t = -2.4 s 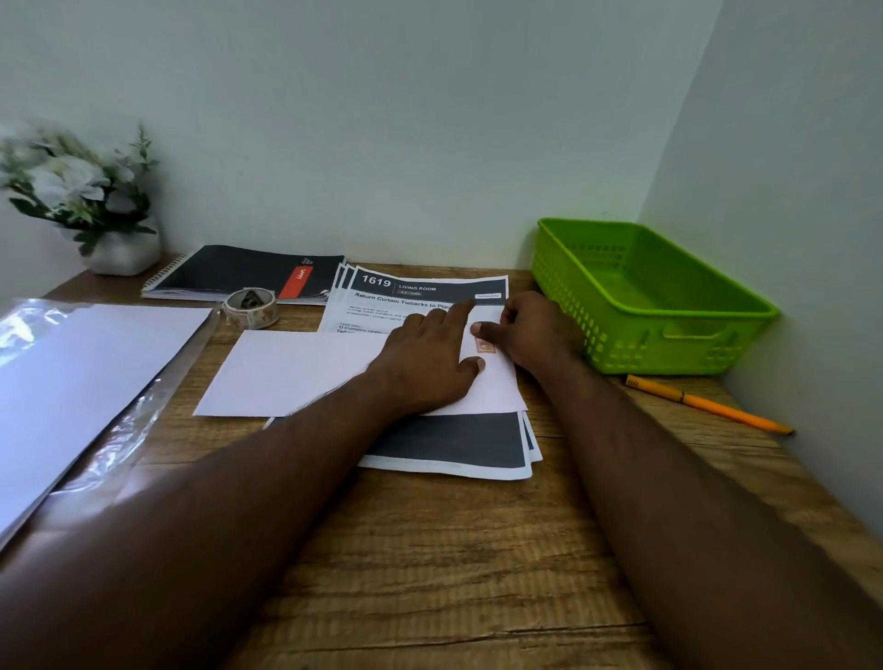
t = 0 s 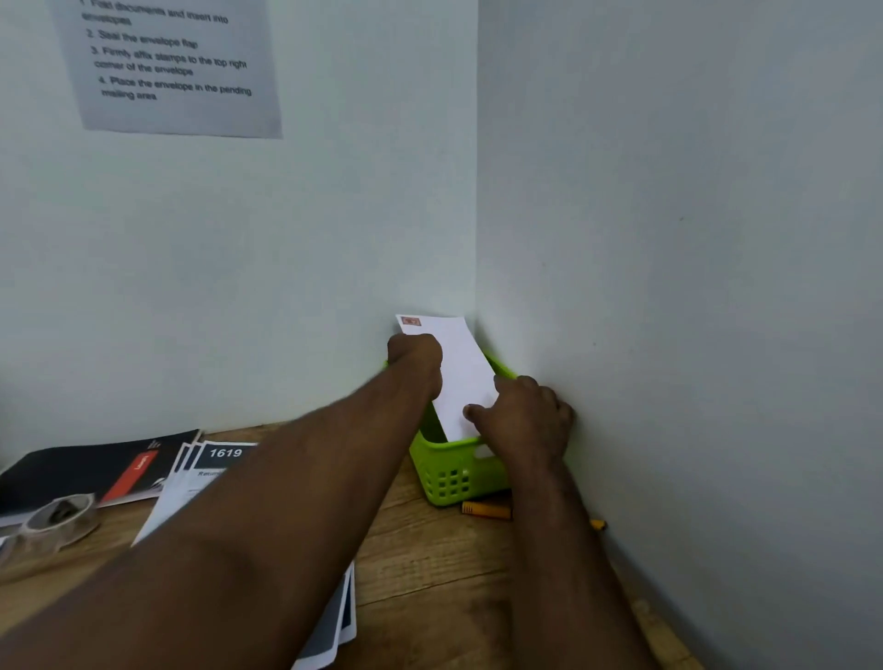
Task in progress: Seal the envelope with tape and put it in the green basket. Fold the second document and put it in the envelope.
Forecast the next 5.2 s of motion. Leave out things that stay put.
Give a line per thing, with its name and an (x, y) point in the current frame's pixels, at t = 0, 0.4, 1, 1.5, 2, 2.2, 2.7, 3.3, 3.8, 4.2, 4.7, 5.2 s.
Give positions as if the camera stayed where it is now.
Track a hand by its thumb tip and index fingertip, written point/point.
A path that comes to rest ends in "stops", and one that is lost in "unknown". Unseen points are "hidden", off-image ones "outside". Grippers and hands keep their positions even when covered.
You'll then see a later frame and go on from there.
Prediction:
white envelope with red stamp: (455, 376) (454, 392) (450, 393) stops
printed sheet numbered 1619: (221, 483) (221, 483) (221, 483) (197, 562) (203, 653) (193, 651) (209, 613) (208, 613) (218, 614) (224, 603) (228, 597) (201, 598)
right hand: (471, 402)/(495, 384) (470, 400)/(495, 391) (476, 375)/(498, 366) (238, 552)/(264, 508) (252, 569)/(253, 533) (263, 549)/(259, 465) (298, 519)/(283, 519) (281, 521)/(305, 529) (267, 518)/(261, 495) (307, 495)/(325, 492) (315, 501)/(327, 485) (305, 489)/(317, 474)

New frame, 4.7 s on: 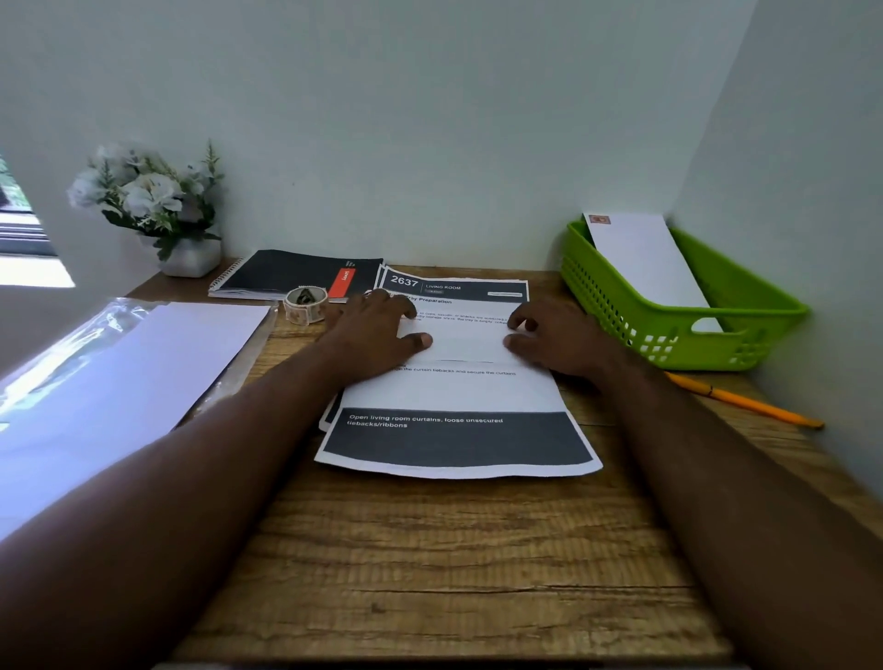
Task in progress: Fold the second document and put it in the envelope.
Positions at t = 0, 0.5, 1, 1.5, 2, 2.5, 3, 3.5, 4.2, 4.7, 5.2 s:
printed sheet numbered 1619: (461, 387) (464, 377) (470, 358) (465, 361) (465, 362) (482, 359) (472, 361) (455, 360) (461, 362) (476, 351) (472, 342)
left hand: (428, 336)/(413, 317) (426, 322)/(423, 263) (436, 340)/(443, 341) (452, 340)/(449, 318) (459, 341)/(452, 313) (466, 339)/(458, 313) (469, 338)/(447, 313) (419, 326)/(415, 323) (460, 336)/(423, 320) (462, 304)/(445, 298) (450, 334)/(455, 345)
right hand: (505, 338)/(512, 327) (506, 323)/(526, 311) (501, 356)/(490, 334) (472, 348)/(461, 330) (473, 342)/(463, 323) (531, 320)/(528, 306) (473, 340)/(476, 318) (471, 340)/(475, 320) (467, 342)/(471, 319) (493, 306)/(498, 293) (487, 350)/(484, 349)

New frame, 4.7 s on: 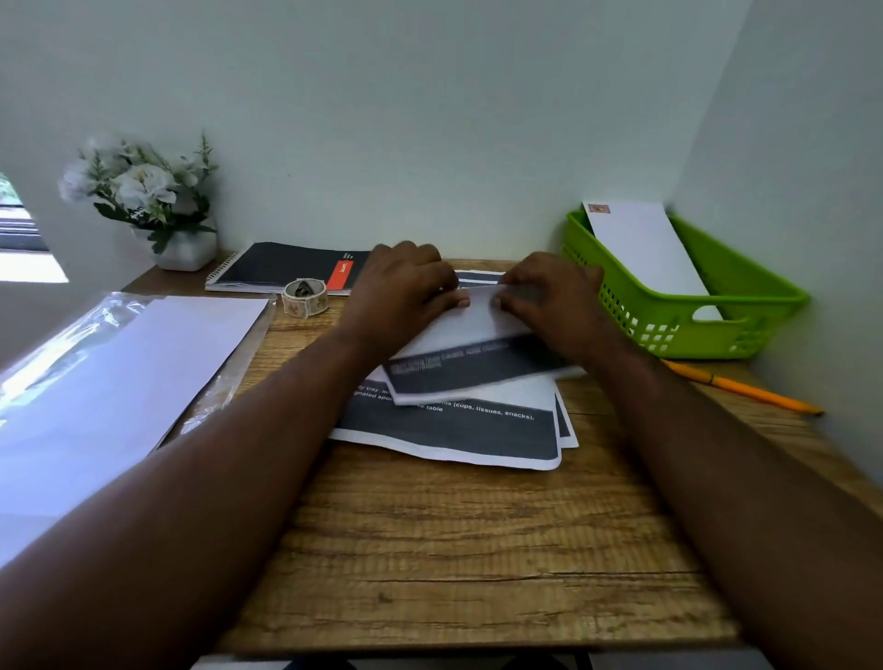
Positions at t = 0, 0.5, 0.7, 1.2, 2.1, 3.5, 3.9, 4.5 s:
printed sheet numbered 1619: (476, 343) (472, 333) (473, 332) (471, 333) (454, 332) (405, 345) (417, 320) (417, 320)
long white envelope: (117, 384) (117, 384) (117, 384) (117, 384) (117, 384) (45, 426) (207, 357) (408, 271)
left hand: (462, 295)/(446, 289) (451, 325)/(456, 336) (452, 325)/(463, 318) (455, 322)/(461, 310) (425, 326)/(422, 316) (206, 254)/(197, 252) unknown
right hand: (494, 296)/(499, 283) (488, 341)/(484, 339) (495, 326)/(478, 322) (491, 315)/(491, 316) (471, 327)/(479, 317) (396, 352)/(380, 329) unknown

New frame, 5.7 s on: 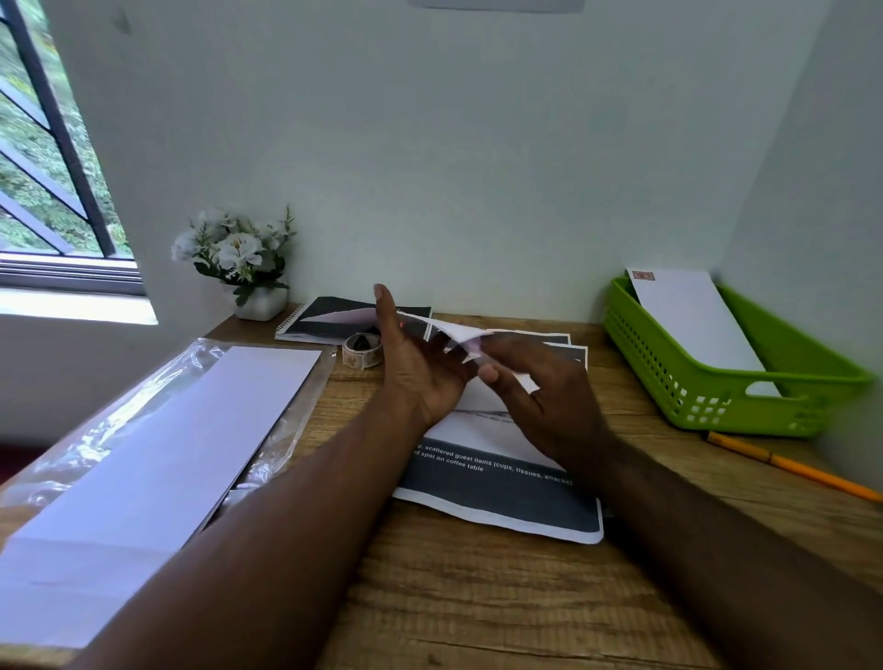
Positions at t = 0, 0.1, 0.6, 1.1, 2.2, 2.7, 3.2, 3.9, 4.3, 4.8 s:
printed sheet numbered 1619: (483, 394) (483, 394) (483, 394) hidden (510, 390) (524, 355) (522, 318) (498, 345) (509, 376) (528, 411)
long white envelope: (407, 325) (408, 321) (436, 337) (440, 334) (401, 317) (394, 320) (370, 312) (340, 310) (391, 317) (446, 328)
left hand: (394, 285)/(463, 301) (397, 285)/(465, 300) (388, 282)/(453, 305) (400, 281)/(464, 303) (356, 277)/(401, 286) (350, 278)/(396, 289) (319, 274)/(371, 274) (287, 276)/(340, 279) (343, 275)/(395, 284) (402, 271)/(465, 295)
right hand: (478, 364)/(477, 344) (467, 382)/(478, 322) (476, 382)/(466, 366) (449, 455)/(453, 355) (524, 368)/(525, 334) (548, 352)/(547, 328) (564, 330)/(552, 322) (563, 348)/(555, 343) (527, 337)/(519, 303) (506, 372)/(515, 301)

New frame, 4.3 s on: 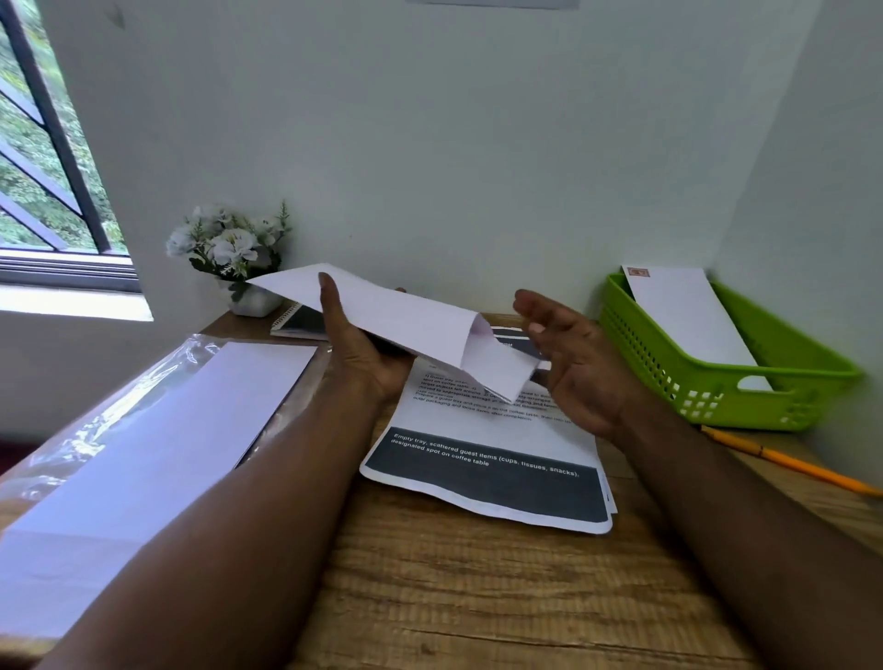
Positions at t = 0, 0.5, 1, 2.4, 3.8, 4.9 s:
printed sheet numbered 1619: (504, 370) (522, 404) hidden hidden hidden hidden
long white envelope: (386, 312) (441, 322) (474, 389) (474, 381) (477, 392) (473, 360)
left hand: (338, 271)/(390, 279) (397, 266)/(460, 290) (462, 348)/(423, 287) (470, 463)/(480, 395) (422, 450)/(427, 432) (497, 391)/(501, 387)
right hand: (522, 332)/(514, 298) (501, 367)/(510, 297) (478, 454)/(462, 402) (481, 450)/(502, 442) (526, 450)/(541, 445) (509, 392)/(518, 401)

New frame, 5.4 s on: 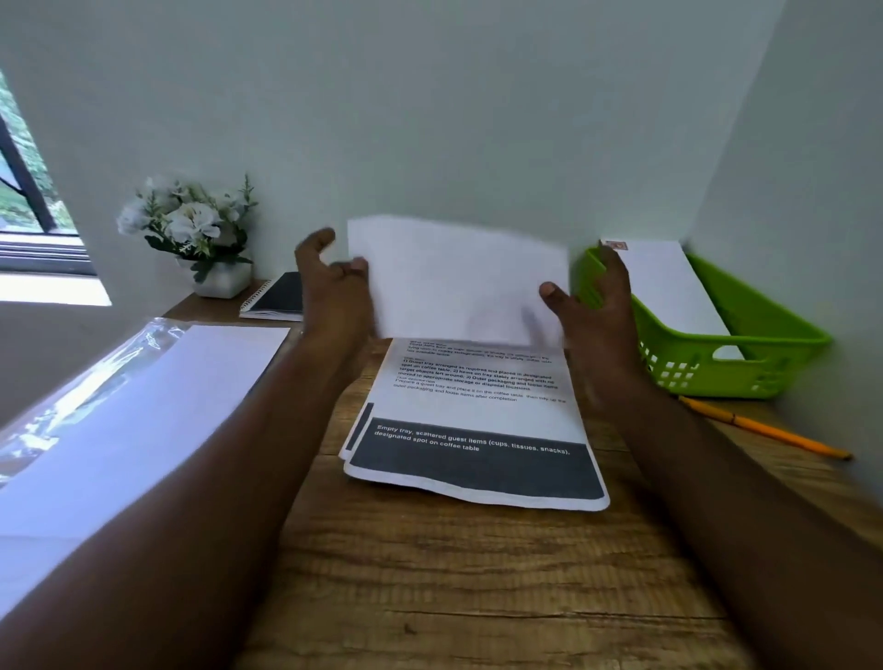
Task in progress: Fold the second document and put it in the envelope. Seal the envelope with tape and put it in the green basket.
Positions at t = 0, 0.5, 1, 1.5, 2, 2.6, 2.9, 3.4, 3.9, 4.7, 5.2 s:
long white envelope: (462, 280) (463, 374) (470, 378) (469, 377) (469, 380) (443, 388) (452, 386) (452, 386) (452, 386) (452, 386) (445, 392)
roll of stamp tape: (334, 326) (334, 326) (334, 326) (334, 326) (334, 326) (364, 298) (445, 323) (456, 334) (448, 333) (389, 330) (356, 329)
small stamp sticker: hidden hidden hidden hidden hidden hidden hidden hidden (453, 342) (520, 337) (536, 354)
left hand: (355, 264)/(340, 232) (371, 351)/(374, 336) (472, 372)/(459, 345) (477, 371)/(461, 341) (459, 374)/(439, 341) (380, 296)/(373, 302) (451, 303)/(452, 320) (452, 311)/(453, 322) (444, 310)/(447, 324) (377, 316)/(394, 300) (501, 388)/(492, 391)
right hand: (543, 284)/(596, 247) (527, 362)/(543, 324) (479, 371)/(485, 347) (469, 376)/(473, 343) (480, 370)/(503, 336) (455, 368)/(460, 340) (454, 346)/(463, 298) (469, 344)/(470, 320) (461, 349)/(461, 343) (520, 341)/(526, 324) (535, 356)/(538, 341)

